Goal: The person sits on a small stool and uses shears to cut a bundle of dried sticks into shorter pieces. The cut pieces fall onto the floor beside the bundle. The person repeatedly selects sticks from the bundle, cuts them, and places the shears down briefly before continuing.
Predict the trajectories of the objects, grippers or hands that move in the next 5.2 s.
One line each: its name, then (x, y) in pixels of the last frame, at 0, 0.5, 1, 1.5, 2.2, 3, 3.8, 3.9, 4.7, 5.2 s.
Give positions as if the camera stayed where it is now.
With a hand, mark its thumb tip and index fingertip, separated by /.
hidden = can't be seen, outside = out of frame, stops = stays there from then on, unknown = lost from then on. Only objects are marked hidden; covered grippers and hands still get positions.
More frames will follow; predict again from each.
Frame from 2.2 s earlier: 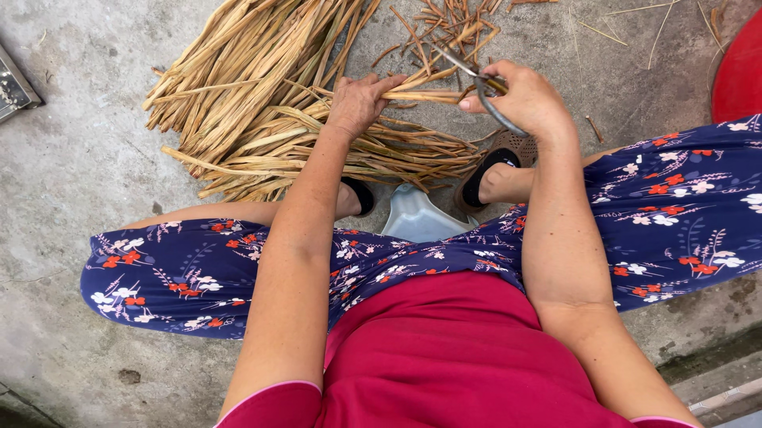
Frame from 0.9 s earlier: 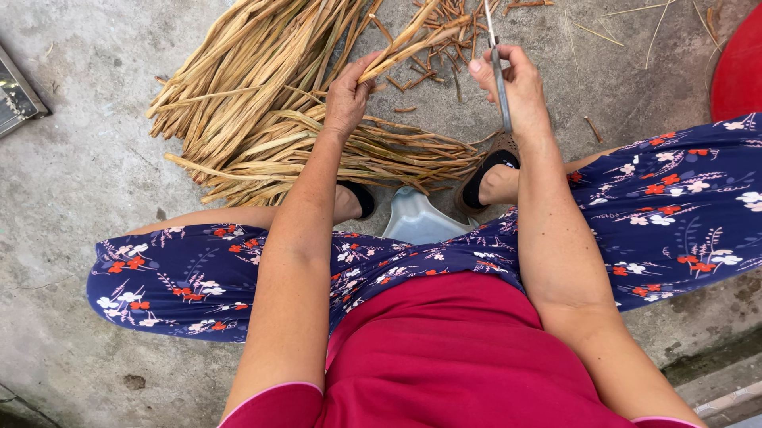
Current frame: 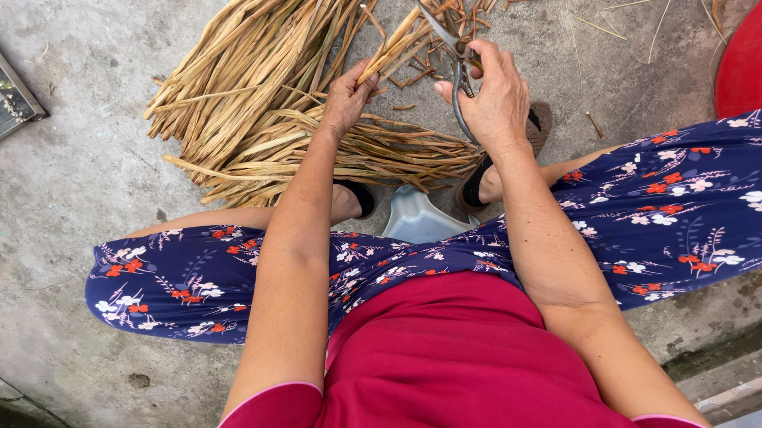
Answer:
metal shears: (458, 59) (488, 60) (501, 58) (412, 125) (403, 182) (408, 168) (447, 103) (450, 101) (457, 77) (443, 80)
small bunch of dried stalks: (395, 50) (398, 48) (397, 48) (405, 116) hidden hidden hidden hidden hidden hidden
small bunch of dried stalks: hidden hidden hidden hidden hidden (389, 51) (379, 32) (374, 33) (377, 38) (394, 42)
left hand: (376, 76)/(376, 58) (376, 76)/(378, 60) (380, 80)/(385, 69) (383, 121)/(384, 92) (351, 91)/(337, 76) (379, 81)/(384, 81) (377, 57)/(379, 53) (374, 53)/(377, 51) (372, 59)/(380, 58) (385, 64)/(392, 63)
right hand: (436, 90)/(471, 44) (462, 60)/(475, 57) (486, 44)/(492, 46) (411, 135)/(411, 110) (410, 189)/(405, 177) (408, 172)/(407, 161) (434, 124)/(454, 98) (435, 125)/(458, 96) (436, 101)/(445, 80) (426, 107)/(450, 69)

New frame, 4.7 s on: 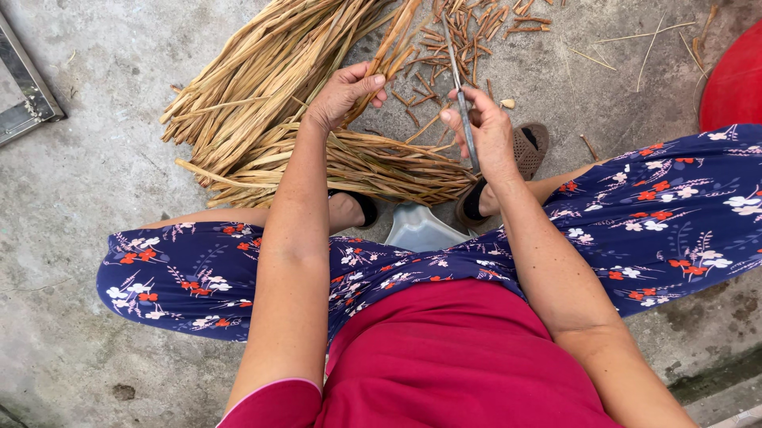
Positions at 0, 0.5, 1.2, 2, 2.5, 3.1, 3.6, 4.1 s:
metal shears: (461, 95) (447, 98) (473, 96) (497, 79) (503, 78) (402, 182) stops
small bunch of dried stalks: (387, 59) (402, 63) (395, 62) (407, 73) (428, 97) hidden hidden hidden
left hand: (381, 77)/(389, 77) (393, 82)/(399, 82) (384, 77)/(391, 73) (391, 91)/(397, 88) (412, 110)/(415, 108) (362, 79)/(355, 60) (344, 66)/(343, 50) (397, 105)/(393, 107)
right hand: (441, 116)/(449, 98) (431, 122)/(454, 88) (458, 101)/(455, 105) (479, 82)/(478, 85) (479, 81)/(486, 83) (406, 195)/(409, 182) (407, 200)/(408, 190) (410, 194)/(406, 180)

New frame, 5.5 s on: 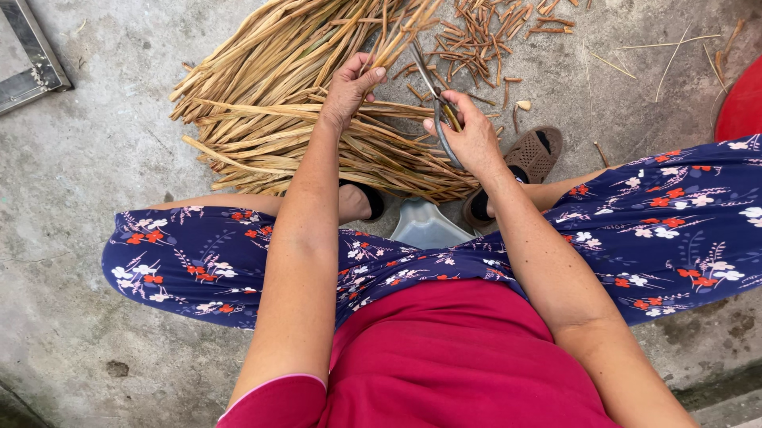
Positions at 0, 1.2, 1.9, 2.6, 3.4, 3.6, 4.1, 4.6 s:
metal shears: (437, 102) (436, 100) (488, 80) (502, 92) (509, 98) (471, 101) (411, 170) (411, 170)
small bunch of dried stalks: (393, 45) (418, 59) (411, 57) (398, 64) (411, 66) (419, 122) hidden hidden
left hand: (383, 70)/(382, 64) (398, 89)/(400, 72) (387, 85)/(391, 71) (375, 82)/(383, 77) (390, 95)/(394, 88) (408, 136)/(399, 115) (367, 58)/(351, 18) (371, 59)/(373, 46)
right hand: (425, 125)/(444, 95) (423, 120)/(443, 92) (472, 82)/(480, 76) (493, 80)/(490, 87) (496, 81)/(501, 81) (460, 96)/(480, 76) (417, 184)/(415, 170) (421, 184)/(415, 169)

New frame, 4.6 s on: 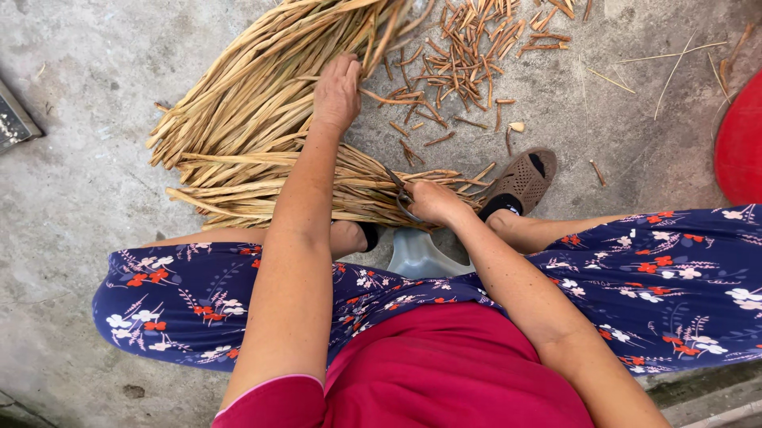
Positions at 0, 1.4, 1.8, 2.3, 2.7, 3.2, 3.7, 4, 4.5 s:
metal shears: (402, 194) (403, 154) (402, 147) (403, 145) (437, 149) (420, 151) (427, 138) (427, 141) (482, 108)
small bunch of dried stalks: (379, 45) (384, 74) (390, 82) (390, 82) (367, 76) (370, 76) (369, 82) (372, 81) (394, 82)
left hand: (354, 80)/(354, 67) (379, 110)/(384, 102) (386, 115)/(386, 112) (386, 112)/(386, 112) (371, 98)/(376, 91) (367, 93)/(374, 93) (371, 104)/(375, 103) (372, 106)/(376, 100) (377, 113)/(381, 115)
right hand: (413, 209)/(407, 191) (392, 181)/(410, 141) (389, 172)/(409, 134) (389, 167)/(405, 137) (414, 165)/(435, 144) (403, 167)/(415, 148) (409, 153)/(429, 131) (410, 157)/(421, 140) (459, 113)/(471, 96)

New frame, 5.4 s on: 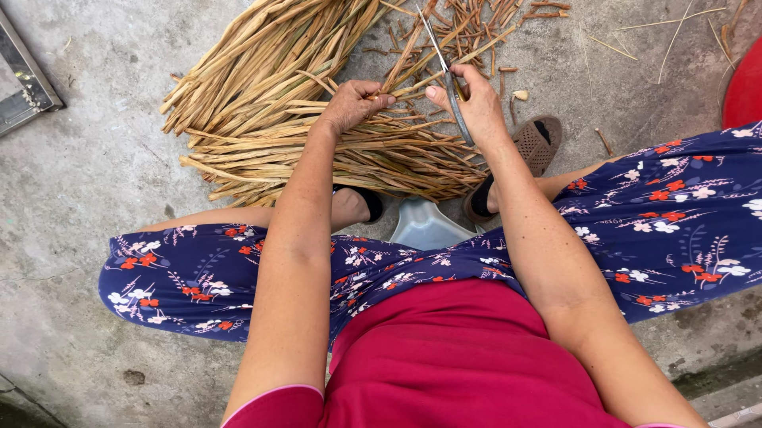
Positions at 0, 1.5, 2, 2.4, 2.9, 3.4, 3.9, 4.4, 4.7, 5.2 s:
metal shears: (450, 81) (446, 105) (451, 98) (458, 101) (455, 100) (469, 91) (401, 156) (401, 169) stops
small bunch of dried stalks: (417, 71) (415, 95) (413, 89) (414, 87) (414, 85) (419, 94) hidden hidden hidden hidden
small bunch of dried stalks: hidden hidden hidden hidden hidden hidden hidden hidden (390, 41) (420, 108)
left hand: (393, 101)/(389, 103) (391, 108)/(399, 86) (388, 108)/(401, 84) (387, 105)/(399, 80) (386, 103)/(399, 82) (390, 111)/(406, 91) (387, 111)/(387, 82) (364, 67)/(346, 22) (362, 72)/(365, 62) (396, 133)/(395, 120)
right hand: (426, 91)/(448, 71) (428, 104)/(436, 104) (438, 98)/(442, 104) (443, 96)/(444, 105) (450, 92)/(444, 109) (449, 93)/(455, 98) (405, 170)/(404, 149) (407, 183)/(405, 159) (411, 184)/(408, 163) (412, 177)/(405, 157)

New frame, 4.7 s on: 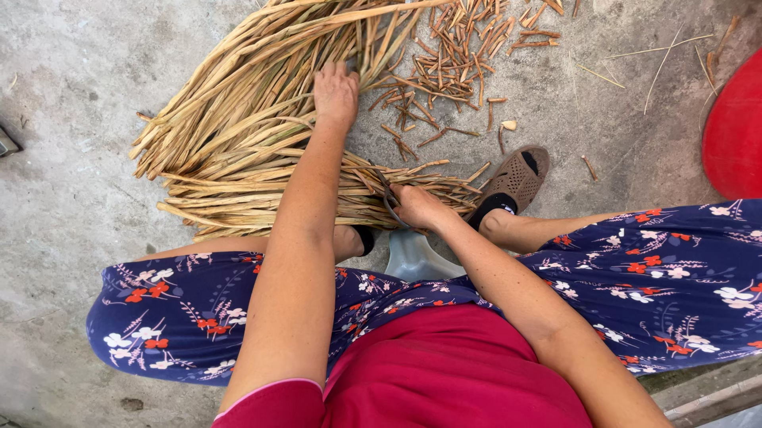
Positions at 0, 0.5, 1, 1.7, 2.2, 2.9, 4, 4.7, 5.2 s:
metal shears: (389, 195) (389, 187) (439, 127) (477, 107) (441, 141) (443, 134) (494, 118) (461, 135) (432, 143)
small bunch of dried stalks: (371, 59) (406, 134) (417, 111) (373, 68) (366, 76) (361, 82) (394, 82) stops
left hand: (343, 93)/(346, 81) (382, 161)/(380, 145) (390, 141)/(391, 137) (372, 100)/(377, 92) (367, 98)/(371, 100) (366, 106)/(369, 100) (380, 116)/(379, 116) (385, 116)/(381, 114) (376, 98)/(385, 103)
right hand: (399, 212)/(395, 187) (399, 201)/(392, 179) (425, 138)/(431, 103) (466, 111)/(476, 104) (426, 157)/(436, 132) (433, 148)/(435, 132) (473, 122)/(481, 110) (440, 148)/(451, 132) (417, 161)/(430, 136)

